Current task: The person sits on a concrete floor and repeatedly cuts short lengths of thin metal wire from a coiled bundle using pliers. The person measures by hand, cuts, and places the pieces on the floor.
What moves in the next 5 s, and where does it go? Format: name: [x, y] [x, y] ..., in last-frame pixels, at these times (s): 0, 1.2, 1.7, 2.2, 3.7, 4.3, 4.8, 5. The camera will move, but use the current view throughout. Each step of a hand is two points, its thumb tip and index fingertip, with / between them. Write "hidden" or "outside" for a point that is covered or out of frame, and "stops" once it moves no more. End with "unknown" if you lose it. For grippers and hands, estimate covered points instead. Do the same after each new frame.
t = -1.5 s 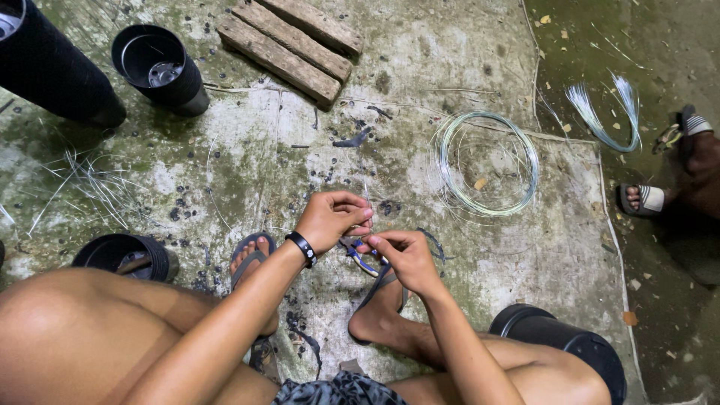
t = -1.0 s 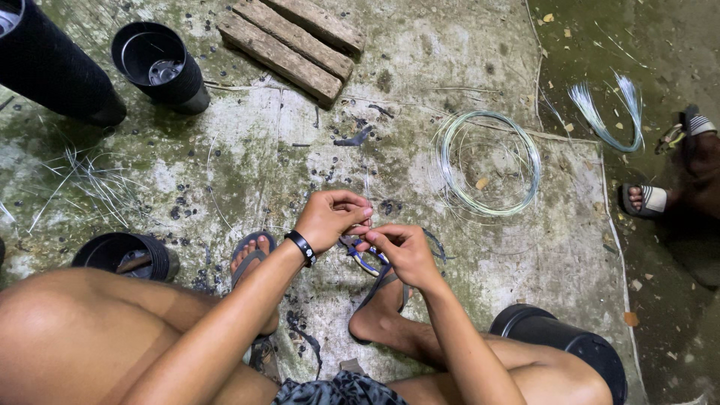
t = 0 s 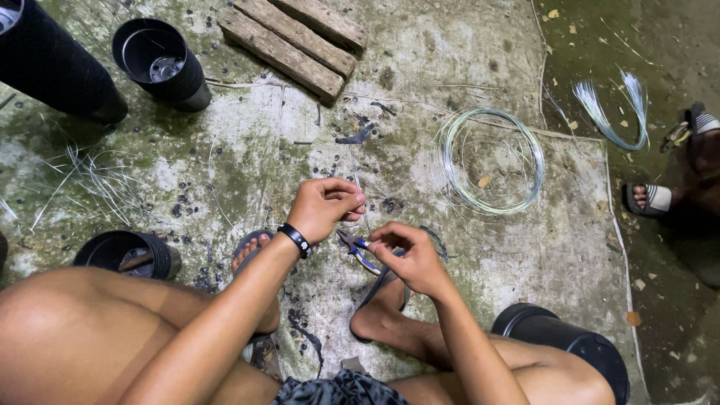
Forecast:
thin silver wire strands: [363, 211] [370, 213] [368, 208] [368, 207] [364, 223] [360, 244] [350, 251] [348, 253]
left hand: [359, 197]/[360, 194] [366, 207]/[368, 205] [366, 206]/[368, 204] [365, 206]/[367, 204] [354, 183]/[358, 186] [342, 168]/[347, 171] [329, 160]/[333, 165] [326, 155]/[330, 161]
right hand: [372, 248]/[371, 241] [376, 240]/[371, 236] [377, 242]/[373, 233] [376, 239]/[374, 232] [377, 275]/[375, 274] [379, 303]/[377, 303] [373, 309]/[372, 307] [371, 312]/[370, 310]

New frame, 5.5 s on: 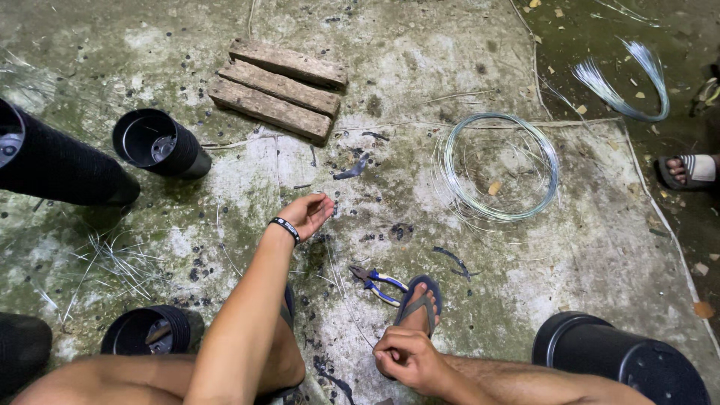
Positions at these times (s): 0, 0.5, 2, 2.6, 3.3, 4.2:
thin silver wire strands: [338, 281] [337, 271] [315, 242] [360, 266] [364, 252] [376, 252]
left hand: [320, 194]/[325, 198] [320, 195]/[321, 199] [303, 195]/[314, 204] [365, 290]/[368, 283] [359, 244]/[362, 245] [374, 249]/[376, 248]
right hand: [378, 356]/[380, 355] [386, 341]/[387, 339] [389, 319]/[387, 313] [371, 300]/[371, 296] [377, 303]/[376, 303] [380, 261]/[377, 256]

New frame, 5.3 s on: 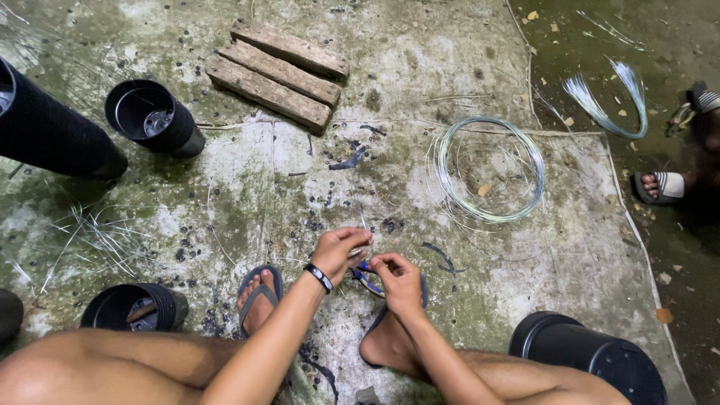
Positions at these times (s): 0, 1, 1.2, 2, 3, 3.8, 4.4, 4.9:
blue and white handled pliers: [362, 272] [362, 272] [362, 272] [362, 272] [362, 272] [373, 263] [383, 267] [381, 266]
thin silver wire strands: [367, 241] [360, 234] [359, 233] [347, 239] [346, 253] stops
left hand: [364, 236]/[368, 235] [354, 214]/[358, 213] [354, 212]/[357, 211] [356, 206]/[351, 206] [351, 244]/[344, 245] [350, 257]/[344, 258] stops
right hand: [375, 261]/[372, 260] [367, 268]/[364, 266] [364, 270]/[362, 267] [352, 273]/[350, 271] [375, 292]/[378, 269] [372, 274]/[370, 266] [388, 284]/[395, 280] [383, 281]/[391, 278]

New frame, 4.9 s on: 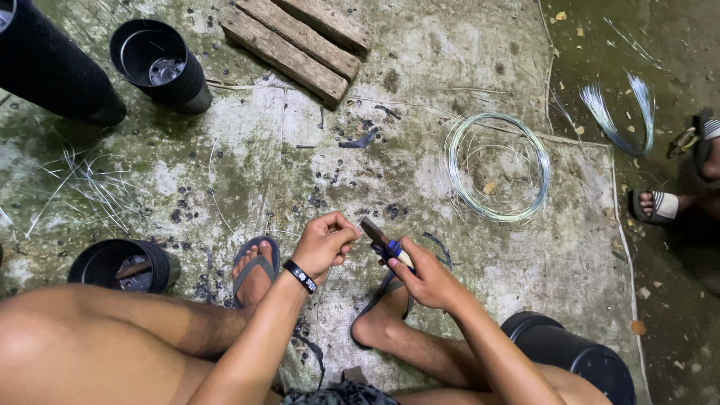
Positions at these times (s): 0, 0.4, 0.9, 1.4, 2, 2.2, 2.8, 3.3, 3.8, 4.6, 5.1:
blue and white handled pliers: [389, 247] [385, 242] [379, 244] [377, 246] [376, 245] [376, 244] [375, 246] [377, 246] [386, 228] [367, 232] [428, 209]
thin silver wire strands: [356, 233] [357, 237] [352, 241] [351, 242] [351, 242] [351, 242] [351, 242] [352, 241] [342, 232] [316, 196] [319, 207]
left hand: [357, 233]/[350, 233] [358, 237]/[351, 238] [352, 241]/[345, 243] [351, 241]/[345, 243] [353, 242]/[346, 243] [352, 242]/[345, 243] [352, 243]/[346, 243] [353, 242]/[347, 242] [346, 234]/[340, 233] [317, 193]/[317, 195] [318, 195]/[322, 190]
right hand: [390, 263]/[399, 261] [386, 259]/[397, 255] [384, 261]/[394, 255] [382, 261]/[392, 256] [380, 260]/[390, 254] [378, 260]/[388, 254] [376, 255]/[380, 258] [374, 257]/[375, 248] [380, 241]/[373, 231] [345, 258]/[355, 234] [398, 227]/[413, 211]

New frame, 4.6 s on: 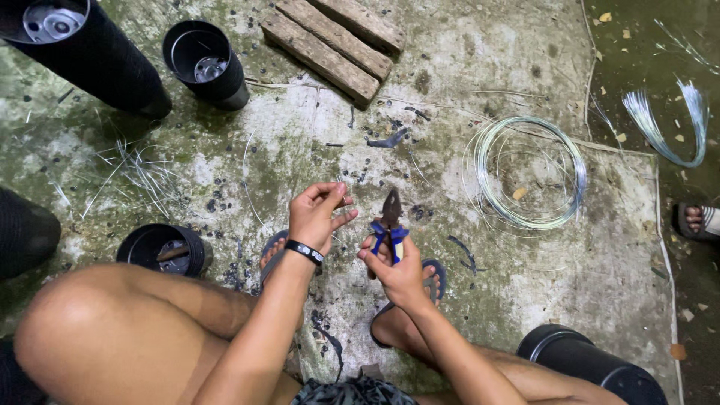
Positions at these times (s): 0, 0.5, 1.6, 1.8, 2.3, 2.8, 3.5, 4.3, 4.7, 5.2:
blue and white handled pliers: [389, 230] [453, 210] [479, 205] [481, 207] [479, 206] [489, 201] [498, 199] [411, 193] [382, 221] [393, 230]
thin silver wire strands: [340, 191] [340, 202] [333, 265] [335, 249] [337, 236] [359, 225] [245, 165] [251, 153] stops
short wire offcut: [416, 165] [416, 165] [416, 165] [416, 165] [416, 165] [416, 165] [416, 165] [416, 165] [416, 165] [403, 148]
single curved wire piece: hidden hidden [310, 230] [310, 230] [340, 244] [368, 230] [247, 169] [253, 161] stops
left hand: [341, 188]/[341, 190] [342, 190]/[346, 186] [329, 278]/[333, 276] [331, 265]/[333, 266] [329, 242]/[332, 236] [348, 239]/[357, 232] [259, 166]/[237, 159] [366, 97]/[373, 118] [285, 212]/[283, 227] [277, 273]/[278, 252]
right hand: [365, 254]/[377, 231] [420, 226]/[436, 211] [447, 218]/[470, 196] [448, 220]/[471, 198] [447, 219]/[467, 200] [457, 211]/[477, 198] [462, 207]/[484, 194] [405, 196]/[418, 189] [382, 216]/[395, 202] [403, 117]/[409, 116]

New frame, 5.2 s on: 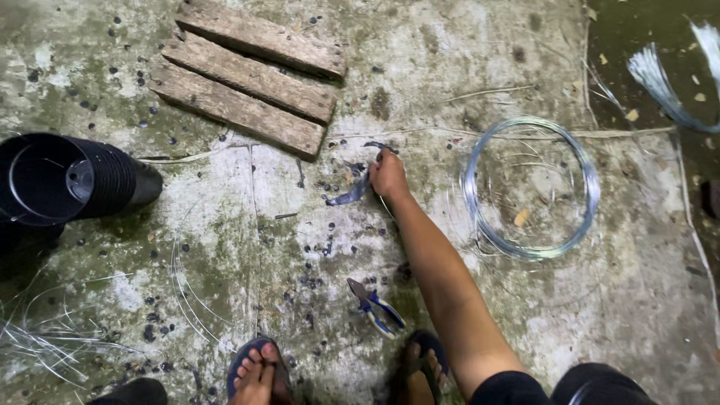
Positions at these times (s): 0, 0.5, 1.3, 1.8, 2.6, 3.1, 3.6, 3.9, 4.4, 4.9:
short wire offcut: [381, 198] [375, 170] [341, 307] [218, 316] [357, 356] [376, 361] [372, 352] [371, 356] [409, 369] outside
left hand: [269, 375]/[267, 347] [274, 365]/[268, 354] [237, 278]/[258, 268] [244, 304]/[253, 312] [344, 297]/[355, 301] [389, 321]/[406, 303] [388, 328]/[392, 308] [389, 332]/[392, 313] [413, 384]/[414, 363] outside/[434, 404]
right hand: [373, 164]/[380, 160] [365, 163]/[370, 167] [336, 298]/[330, 290] [314, 404]/[312, 385] [364, 377]/[363, 362] [370, 379]/[368, 371] [363, 373]/[358, 363] [352, 382]/[346, 375] [389, 390]/[382, 374] outside

